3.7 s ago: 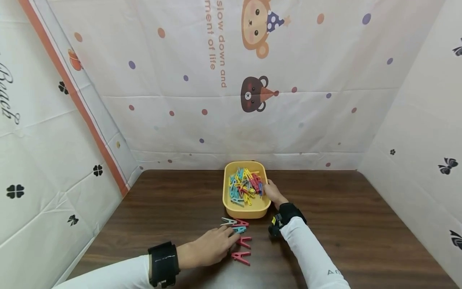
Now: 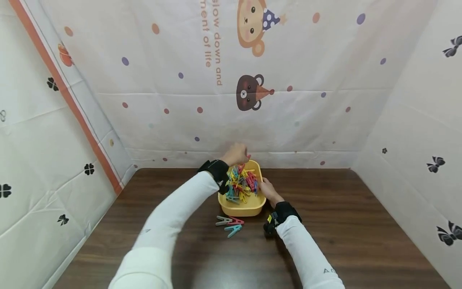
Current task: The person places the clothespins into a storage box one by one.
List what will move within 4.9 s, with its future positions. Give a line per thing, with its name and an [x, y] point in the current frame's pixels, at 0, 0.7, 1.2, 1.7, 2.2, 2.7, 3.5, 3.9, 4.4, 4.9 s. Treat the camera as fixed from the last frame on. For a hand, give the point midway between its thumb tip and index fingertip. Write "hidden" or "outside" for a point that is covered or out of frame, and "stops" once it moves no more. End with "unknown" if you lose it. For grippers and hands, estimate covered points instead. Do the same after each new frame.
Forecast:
light blue clothespin: [234, 230] [234, 230] [236, 234] [237, 237] [246, 174] hidden hidden hidden hidden hidden
left hand: [248, 162] [245, 169] [241, 250] [239, 244] [250, 182] unknown

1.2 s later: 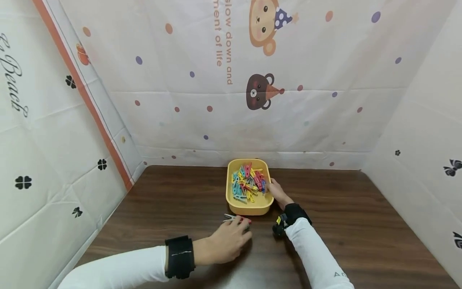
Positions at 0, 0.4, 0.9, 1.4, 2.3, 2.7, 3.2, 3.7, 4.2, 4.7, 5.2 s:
light blue clothespin: [243, 232] [245, 236] [254, 173] hidden hidden hidden hidden hidden hidden hidden hidden
left hand: [249, 248] [247, 242] [259, 181] unknown

